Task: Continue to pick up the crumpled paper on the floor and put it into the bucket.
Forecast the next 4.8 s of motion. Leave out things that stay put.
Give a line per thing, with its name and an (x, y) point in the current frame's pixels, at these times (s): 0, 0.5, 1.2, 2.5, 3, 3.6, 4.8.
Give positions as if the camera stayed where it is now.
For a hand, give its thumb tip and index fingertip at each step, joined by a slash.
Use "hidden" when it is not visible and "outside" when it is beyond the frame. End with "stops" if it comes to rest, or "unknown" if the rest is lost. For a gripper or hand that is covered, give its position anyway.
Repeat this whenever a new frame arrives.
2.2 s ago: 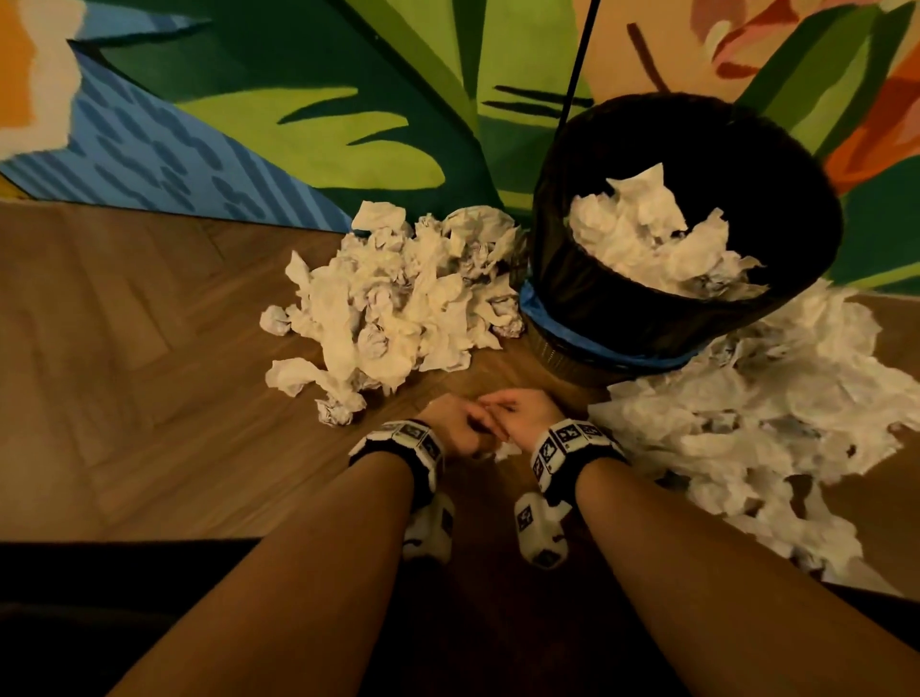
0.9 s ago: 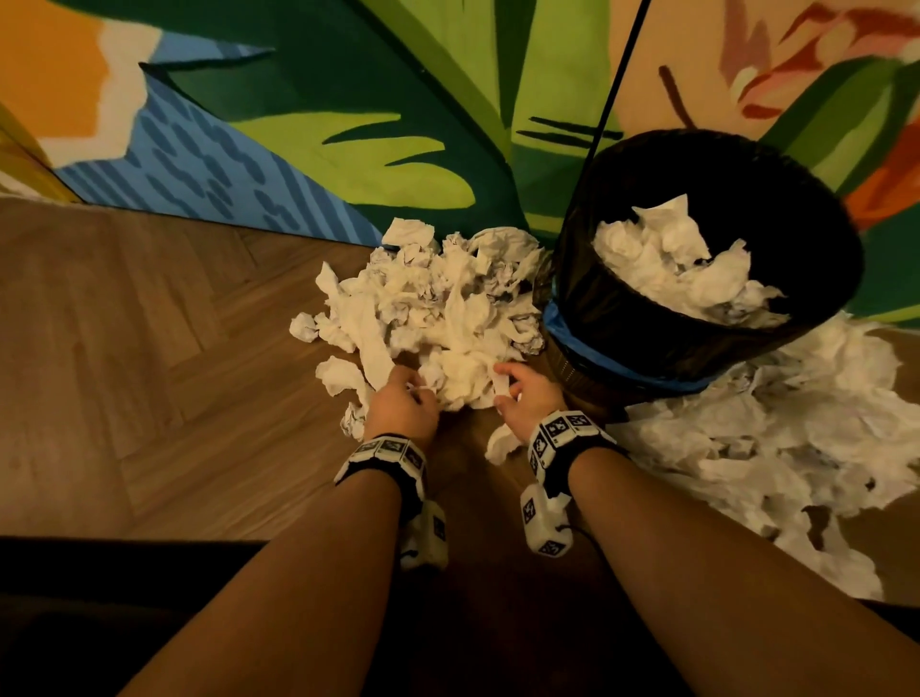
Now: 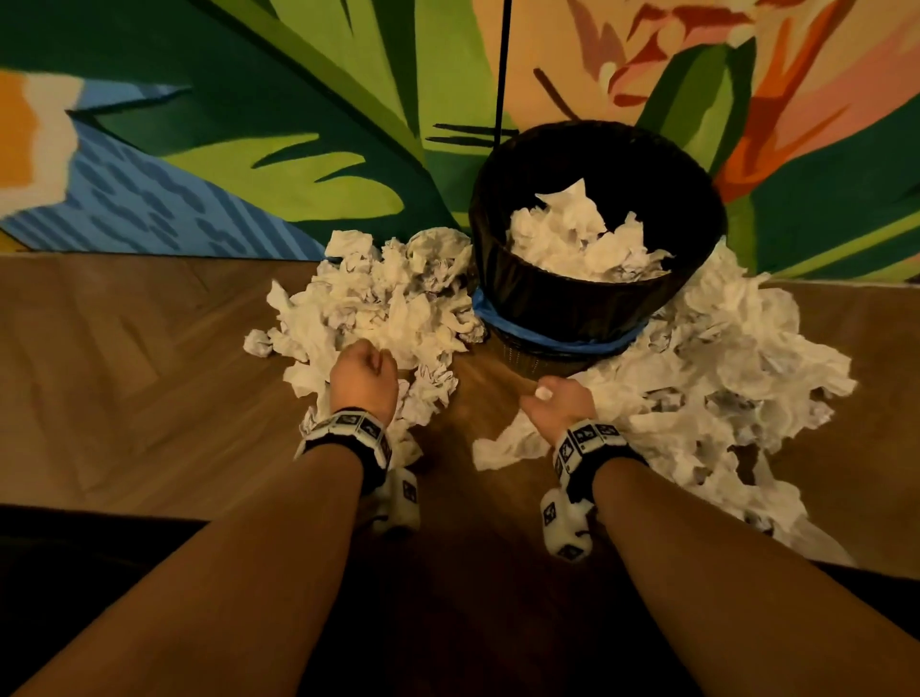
crumpled white tissue: (515, 443) (562, 432) (720, 298) hidden hidden hidden hidden
crumpled white tissue: (420, 395) (403, 440) (465, 321) hidden hidden hidden hidden
left hand: (384, 354)/(375, 370) (510, 470)/(506, 428) (431, 309)/(441, 293) (560, 238)/(575, 226) (583, 179)/(584, 199) (395, 347)/(400, 348) (386, 466)/(378, 438)
right hand: (520, 394)/(530, 399) (546, 375)/(561, 392) (726, 263)/(730, 276) (612, 248)/(621, 272) (628, 201)/(620, 223) (403, 295)/(401, 315) (449, 447)/(429, 422)

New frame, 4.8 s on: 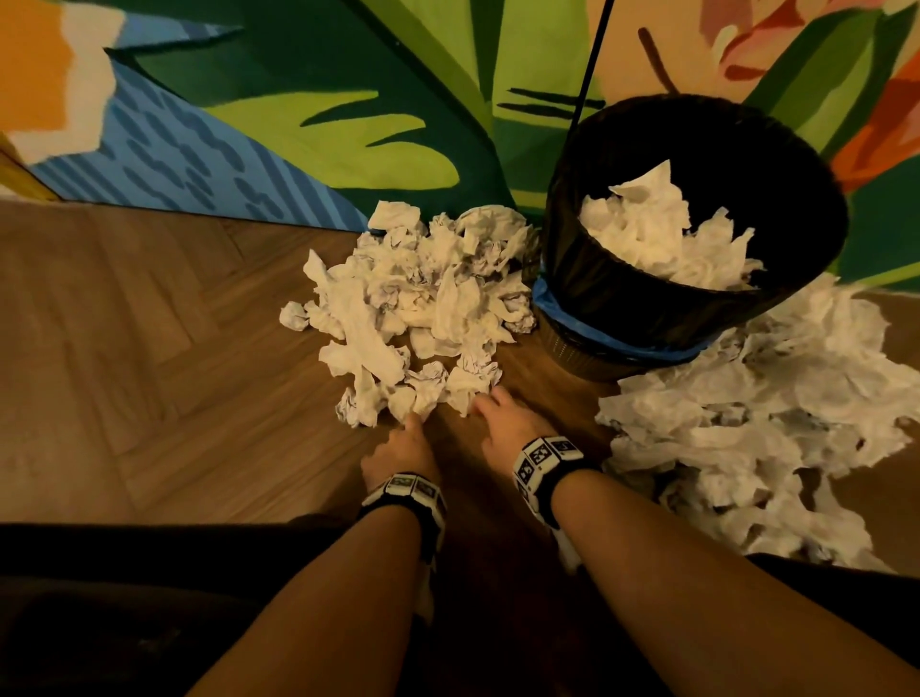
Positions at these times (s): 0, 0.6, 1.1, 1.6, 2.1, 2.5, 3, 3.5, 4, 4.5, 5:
crumpled white paper wad: (401, 404) (409, 414) (453, 434) (463, 301) (608, 57) hidden hidden hidden hidden hidden hidden
twisted white tissue: (461, 392) (472, 434) (550, 425) (535, 382) (750, 168) hidden hidden hidden hidden hidden hidden
crumpled paper ball with tail: (480, 371) (480, 371) (480, 371) (480, 371) (480, 371) (480, 371) (480, 371) (480, 371) (480, 371) (476, 364) (518, 409)
crumpled white paper bunch: (427, 384) (427, 384) (427, 384) (427, 384) (427, 384) (427, 384) (427, 384) (427, 384) (443, 395) (459, 406) (432, 394)
left hand: (424, 456)/(417, 425) (413, 435)/(419, 427) (457, 437)/(450, 431) (489, 326)/(482, 297) (670, 37)/(648, 54) (645, 234)/(655, 199) (660, 239)/(614, 235) (595, 124)/(581, 153) (460, 358)/(455, 350) (462, 418)/(445, 381) (444, 393)/(427, 376)
right hand: (491, 442)/(472, 414) (504, 440)/(504, 440) (550, 427)/(559, 430) (560, 339)/(541, 361) (800, 129)/(753, 134) (725, 209)/(712, 199) (676, 248)/(712, 284) (726, 123)/(718, 178) (471, 272)/(492, 303) (490, 405)/(461, 370) (523, 417)/(518, 394)

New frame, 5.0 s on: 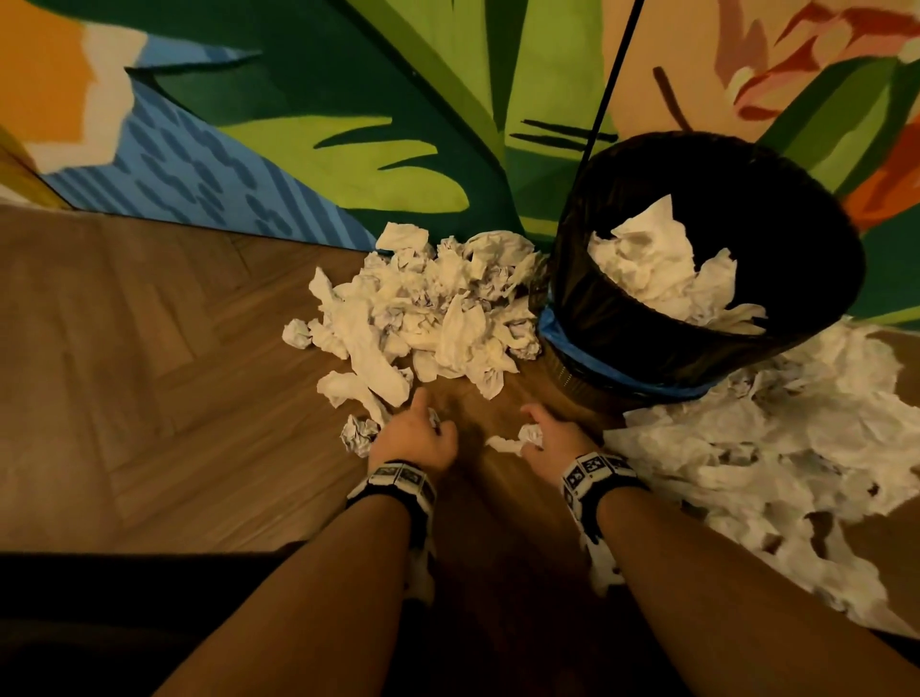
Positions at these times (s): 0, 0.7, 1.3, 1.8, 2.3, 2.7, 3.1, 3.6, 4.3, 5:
crumpled paper ball with tail: (520, 438) (527, 429) (571, 222) (770, 210) hidden hidden hidden hidden hidden hidden
crumpled white paper bunch: (433, 420) (425, 406) (465, 188) (715, 208) hidden hidden hidden hidden hidden hidden
small crumpled paper ball: (358, 435) (358, 435) (358, 435) (358, 435) (358, 435) hidden hidden hidden (435, 423) (423, 399)
white tissue scraps: hidden hidden hidden hidden hidden (483, 377) (480, 366) (496, 384) (539, 420) (492, 393)
left hand: (446, 420)/(429, 401) (453, 441)/(447, 439) (494, 174)/(485, 188) (728, 221)/(713, 145) (437, 196)/(450, 193) (387, 399)/(381, 394) (420, 435)/(394, 408) (416, 392)/(413, 379) (446, 427)/(446, 418) (433, 398)/(432, 387)
right hand: (526, 447)/(521, 423) (540, 435)/(519, 424) (568, 244)/(549, 217) (742, 220)/(764, 173) (596, 164)/(584, 104) (483, 352)/(474, 344) (472, 405)/(453, 378) (507, 391)/(489, 372) (538, 403)/(511, 394) (492, 375)/(469, 353)

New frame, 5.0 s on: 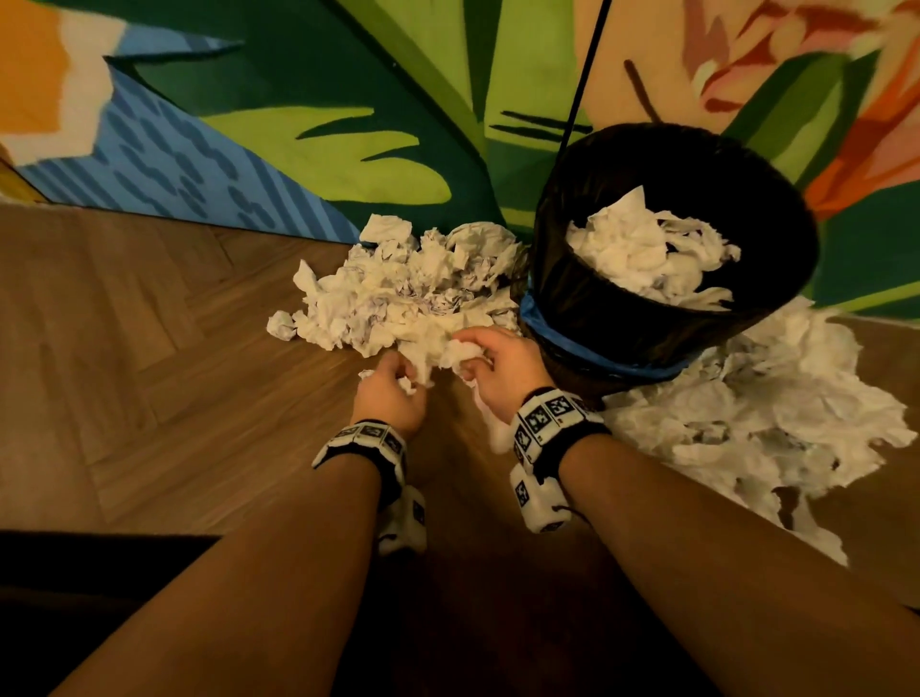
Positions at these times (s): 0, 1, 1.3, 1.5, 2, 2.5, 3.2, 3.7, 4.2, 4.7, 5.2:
small crumpled paper ball: (407, 384) (709, 212) hidden hidden hidden hidden hidden hidden hidden hidden hidden
white tissue scraps: (474, 377) (714, 179) hidden hidden hidden hidden hidden hidden hidden hidden hidden
crumpled white paper wad: hidden hidden hidden hidden hidden hidden (413, 341) (408, 337) (406, 329) (415, 380) (424, 429)
crumpled white tissue: hidden hidden hidden hidden hidden hidden (466, 347) (464, 351) (474, 359) (459, 369) (465, 399)
left hand: (418, 385)/(416, 374) (644, 214)/(659, 182) (633, 264)/(620, 258) (646, 250)/(599, 270) (656, 219)/(601, 252) (457, 179)/(454, 223) (406, 412)/(398, 388) (437, 325)/(405, 338) (409, 331)/(399, 325) (427, 393)/(418, 394) (420, 413)/(426, 405)
right hand: (474, 359)/(452, 338) (722, 169)/(674, 175) (661, 271)/(664, 284) (656, 272)/(689, 310) (669, 261)/(691, 297) (548, 156)/(533, 183) (490, 374)/(474, 370) (482, 364)/(480, 368) (496, 393)/(499, 391) (471, 404)/(459, 357) (486, 411)/(470, 386)

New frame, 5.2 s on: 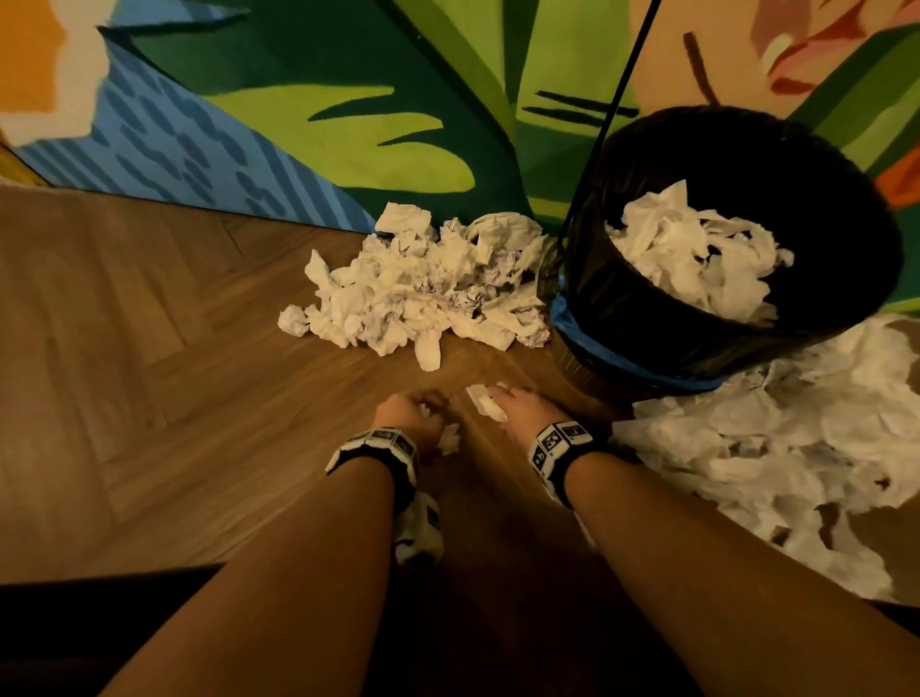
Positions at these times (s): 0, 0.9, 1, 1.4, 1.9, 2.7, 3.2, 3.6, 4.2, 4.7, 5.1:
crumpled white paper wad: (443, 433) (649, 99) (665, 129) hidden hidden hidden hidden hidden hidden hidden hidden
crumpled white tissue: (486, 402) (771, 143) (781, 181) hidden hidden hidden hidden hidden hidden hidden hidden
crumpled white paper clump: hidden hidden hidden hidden hidden hidden hidden hidden (508, 341) (503, 349) (513, 399)
white paper scrap: hidden hidden hidden hidden hidden hidden (495, 325) (511, 350) (528, 407) (536, 424) (541, 437)
left hand: (440, 417)/(446, 409) (685, 94)/(668, 102) (680, 141)/(686, 121) (688, 273)/(668, 235) (655, 250)/(639, 250) (424, 232)/(444, 234) (454, 351)/(456, 315) (480, 363)/(488, 340) (431, 360)/(431, 358) (469, 381)/(503, 331) (495, 406)/(506, 382)
right hand: (508, 415)/(491, 387) (766, 144)/(717, 160) (787, 189)/(762, 150) (780, 267)/(768, 280) (790, 263)/(810, 309) (466, 216)/(467, 232) (511, 356)/(499, 348) (509, 365)/(502, 362) (542, 403)/(542, 404) (525, 381)/(508, 334) (534, 436)/(539, 417)

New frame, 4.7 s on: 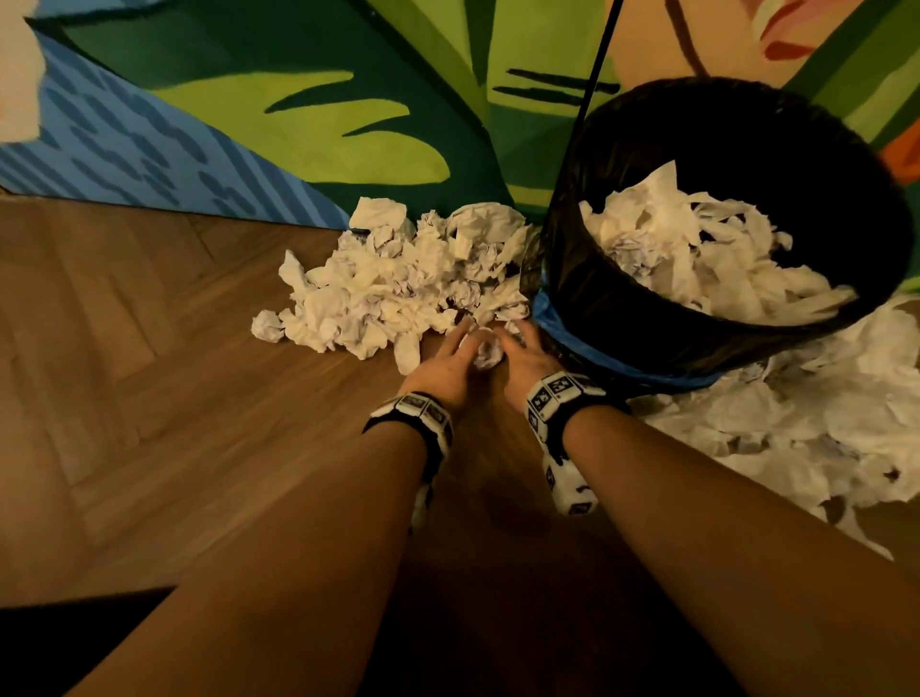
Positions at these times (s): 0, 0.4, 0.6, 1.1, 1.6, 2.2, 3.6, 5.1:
crumpled white paper clump: (486, 349) (499, 400) (496, 408) (435, 212) (676, 81) hidden hidden hidden
white paper scrap: (524, 426) (531, 438) (551, 455) (551, 426) hidden hidden hidden hidden
white paper strip: (407, 351) (407, 351) (407, 351) (407, 351) (407, 351) (407, 351) (407, 351) (453, 399)
small white paper piece: hidden (459, 345) (459, 345) (459, 345) (459, 345) (459, 345) (459, 345) (520, 403)
left hand: (453, 383)/(486, 330) (481, 408)/(492, 382) (486, 407)/(484, 393) (456, 216)/(465, 213) (705, 97)/(690, 60) (682, 253)/(655, 250) (389, 251)/(415, 261) (431, 390)/(425, 377)
right hand: (512, 380)/(493, 332) (523, 437)/(528, 417) (559, 455)/(547, 442) (455, 409)/(510, 389) (783, 170)/(737, 165) (741, 267)/(782, 309) (439, 206)/(417, 207) (506, 407)/(517, 400)

